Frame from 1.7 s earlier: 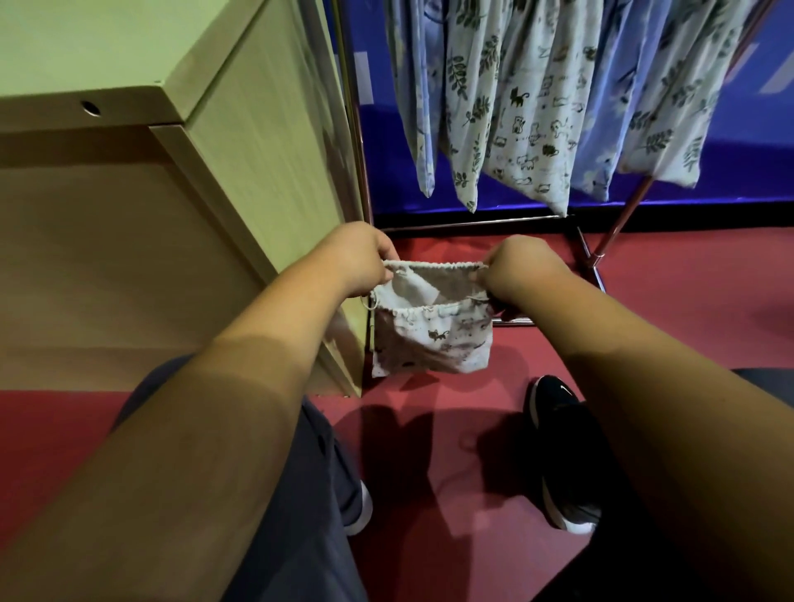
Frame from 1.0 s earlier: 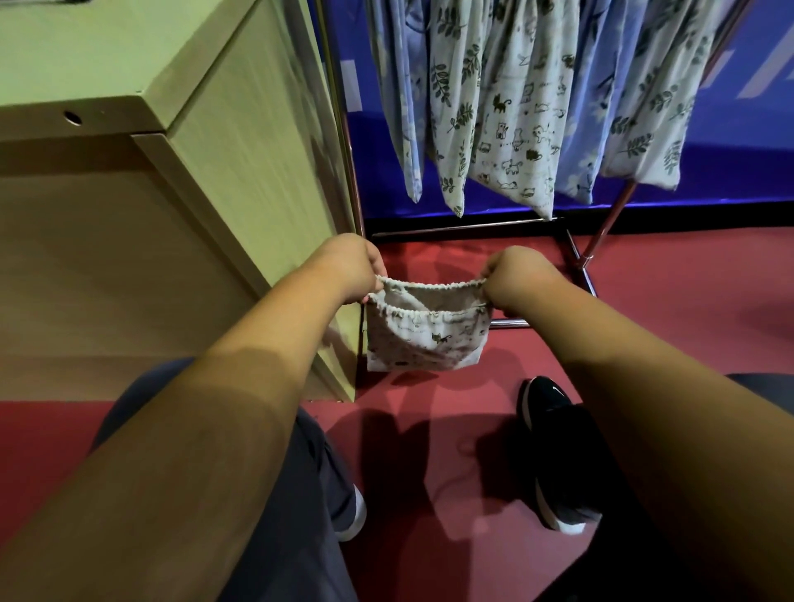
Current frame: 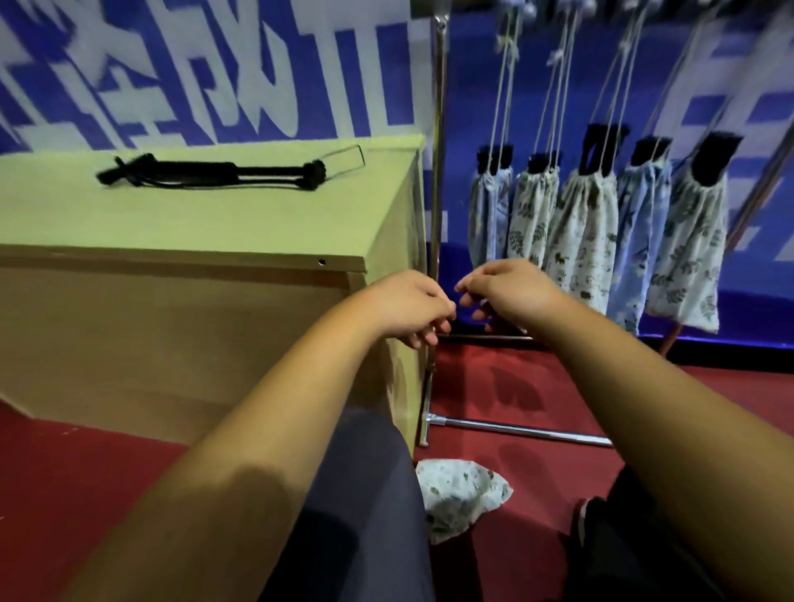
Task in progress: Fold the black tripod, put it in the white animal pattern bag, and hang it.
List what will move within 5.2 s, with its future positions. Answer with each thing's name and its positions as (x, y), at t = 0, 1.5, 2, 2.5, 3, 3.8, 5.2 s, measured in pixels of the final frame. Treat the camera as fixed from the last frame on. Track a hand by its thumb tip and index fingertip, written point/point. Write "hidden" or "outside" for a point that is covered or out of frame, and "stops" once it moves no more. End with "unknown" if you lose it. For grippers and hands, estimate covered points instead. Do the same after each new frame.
black tripod (pump-like, T-handle): (211, 173) (254, 185) (327, 179) (452, 166) (556, 292) (548, 300) (545, 354)
left hand: (447, 306)/(452, 318) (266, 208)/(275, 206) (288, 149)/(311, 166) (476, 157)/(461, 158) (563, 330)/(563, 293) (520, 311)/(530, 299) (524, 293)/(520, 285)
right hand: (470, 281)/(460, 293) (303, 196)/(336, 185) (402, 200)/(440, 203) (544, 260)/(550, 254) (554, 239)/(562, 234) (534, 287)/(539, 281) (533, 352)/(531, 339)

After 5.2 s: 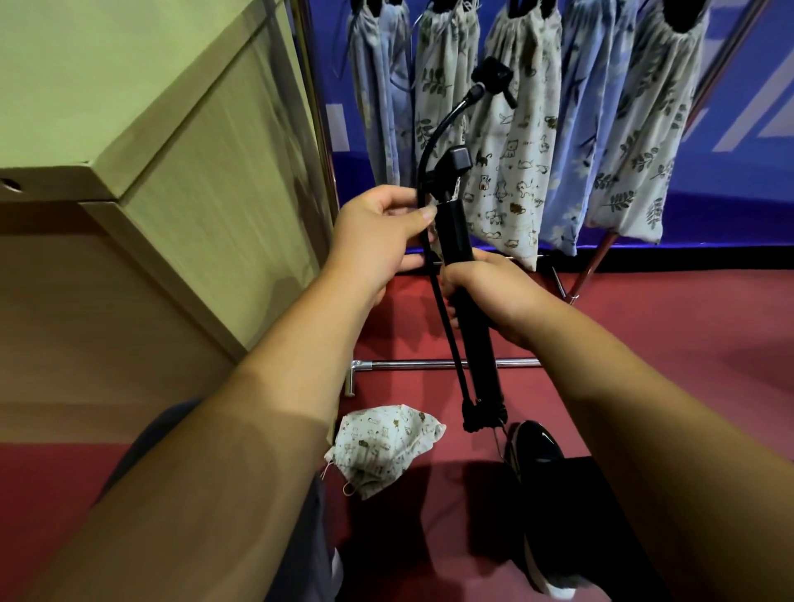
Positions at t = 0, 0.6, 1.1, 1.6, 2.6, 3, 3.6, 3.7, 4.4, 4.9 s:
white animal pattern drawstring bag: (382, 447) (382, 447) (382, 447) (382, 447) (383, 429) (401, 431) (435, 346) (443, 341) (415, 348) (425, 362)
black tripod (pump-like, T-handle): (468, 292) (473, 313) (464, 316) (476, 422) (461, 482) (447, 441) (513, 365) (514, 357) (480, 345) (479, 341)
left hand: (434, 212)/(427, 201) (411, 203)/(408, 198) (402, 227)/(396, 231) (398, 373)/(375, 390) (368, 460)/(367, 452) (396, 390)/(405, 376) (411, 312)/(451, 261) (410, 304)/(435, 232) (372, 341)/(398, 313) (412, 317)/(420, 295)
right hand: (450, 295)/(447, 279) (407, 252)/(429, 302) (402, 299)/(412, 280) (429, 401)/(445, 407) (435, 451)/(438, 455) (419, 410)/(419, 413) (470, 304)/(465, 306) (473, 295)/(471, 302) (446, 291)/(452, 290) (453, 289)/(450, 292)

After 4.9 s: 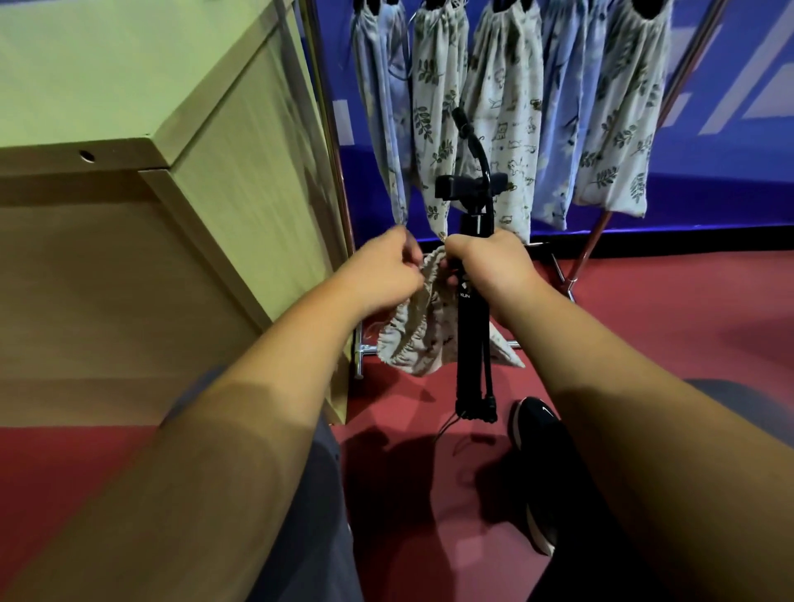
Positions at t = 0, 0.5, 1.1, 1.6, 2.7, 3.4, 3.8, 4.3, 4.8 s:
white animal pattern drawstring bag: (426, 320) (436, 324) (455, 314) (442, 321) (397, 327) (371, 308) (373, 298) (386, 334) (415, 317)
black tripod (pump-like, T-handle): (474, 300) (486, 305) (488, 300) (492, 299) (497, 342) (503, 364) (505, 366) (495, 370) (486, 345)
left hand: (414, 281)/(420, 262) (430, 295)/(421, 289) (448, 304)/(451, 313) (419, 324)/(405, 286) (366, 265)/(367, 273) (346, 244)/(351, 263) (370, 224)/(371, 240) (423, 258)/(408, 281) (447, 278)/(441, 285)
right hand: (449, 254)/(447, 257) (466, 253)/(461, 256) (471, 254)/(466, 258) (471, 257)/(470, 260) (431, 292)/(446, 299) (443, 333)/(449, 337) (436, 337)/(452, 339) (406, 353)/(432, 362) (417, 314)/(429, 308)

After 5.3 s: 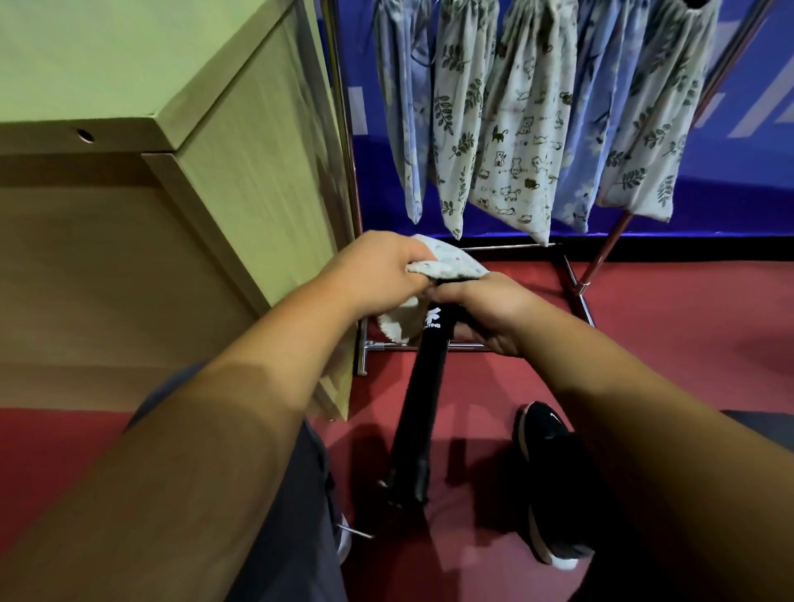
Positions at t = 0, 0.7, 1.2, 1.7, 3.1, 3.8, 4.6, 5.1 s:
white animal pattern drawstring bag: (437, 266) (438, 349) (409, 337) (417, 336) (448, 326) (428, 370) (436, 338) (443, 347)
black tripod (pump-like, T-handle): (426, 366) (464, 271) (435, 255) (438, 252) (429, 292) (428, 316) (420, 301) (427, 303)
left hand: (426, 280)/(437, 273) (464, 305)/(469, 286) (444, 279)/(428, 253) (414, 255)/(409, 248) (412, 296)/(413, 285) (388, 280)/(374, 292) (398, 234)/(399, 247) (391, 251)/(415, 238)
right hand: (430, 303)/(424, 289) (453, 300)/(447, 309) (456, 294)/(460, 325) (460, 263)/(461, 278) (480, 260)/(493, 288) (478, 338)/(519, 337) (472, 296)/(499, 300) (464, 251)/(449, 257)

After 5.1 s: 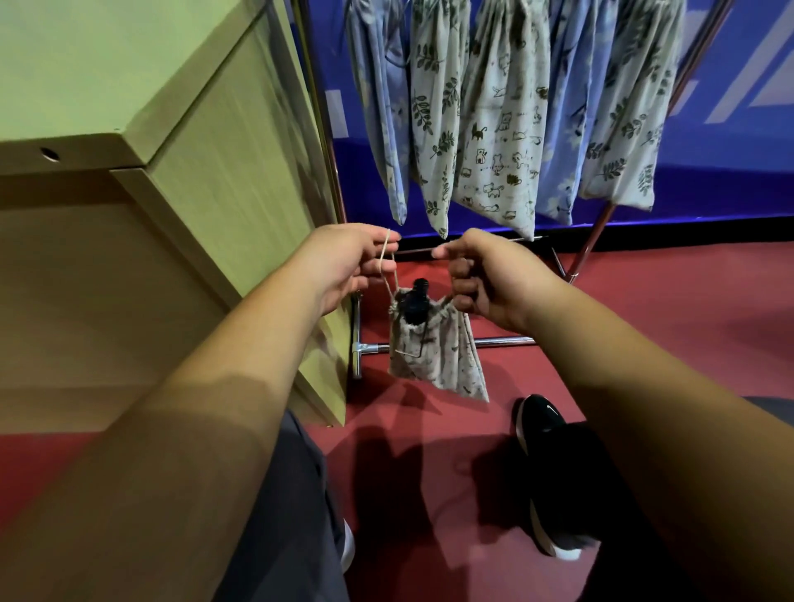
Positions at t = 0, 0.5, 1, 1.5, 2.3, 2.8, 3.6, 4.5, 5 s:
white animal pattern drawstring bag: (434, 348) (406, 312) (428, 340) (418, 320) (436, 368) (428, 363) (458, 346) (477, 383) (541, 369)
black tripod (pump-like, T-handle): (416, 304) (410, 269) (423, 271) (412, 268) (416, 293) (416, 305) (442, 314) (465, 337) (568, 325)
left hand: (377, 255)/(400, 240) (376, 170)/(401, 220) (380, 157)/(400, 213) (381, 178)/(372, 215) (412, 277)/(345, 284) (404, 233)/(365, 261) (440, 244)/(435, 235) (463, 272)/(475, 267) (591, 240)/(581, 257)
right hand: (449, 250)/(435, 258) (445, 238)/(442, 226) (490, 185)/(467, 219) (481, 216)/(485, 234) (494, 240)/(493, 267) (483, 212)/(481, 246) (438, 235)/(432, 249) (465, 242)/(463, 250) (625, 221)/(614, 232)

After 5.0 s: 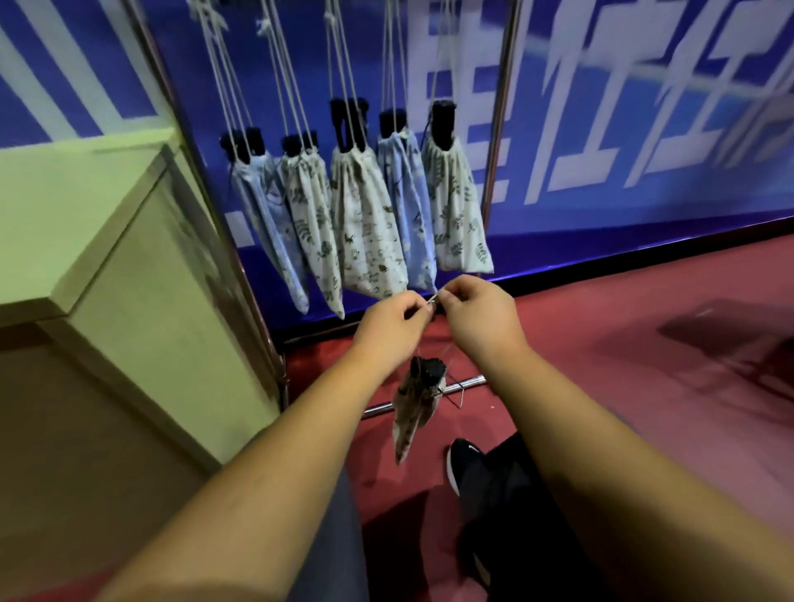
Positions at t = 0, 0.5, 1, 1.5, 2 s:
white animal pattern drawstring bag: (416, 410) (527, 339) (575, 224) (502, 173) (487, 165)
black tripod (pump-like, T-handle): (428, 371) (538, 286) (579, 162) (504, 102) (486, 89)
left hand: (430, 307)/(425, 321) (533, 183)/(523, 210) (568, 69)/(562, 95) outside/(489, 27) outside
right hand: (445, 293)/(440, 300) (555, 166)/(543, 179) (593, 45)/(580, 56) outside outside

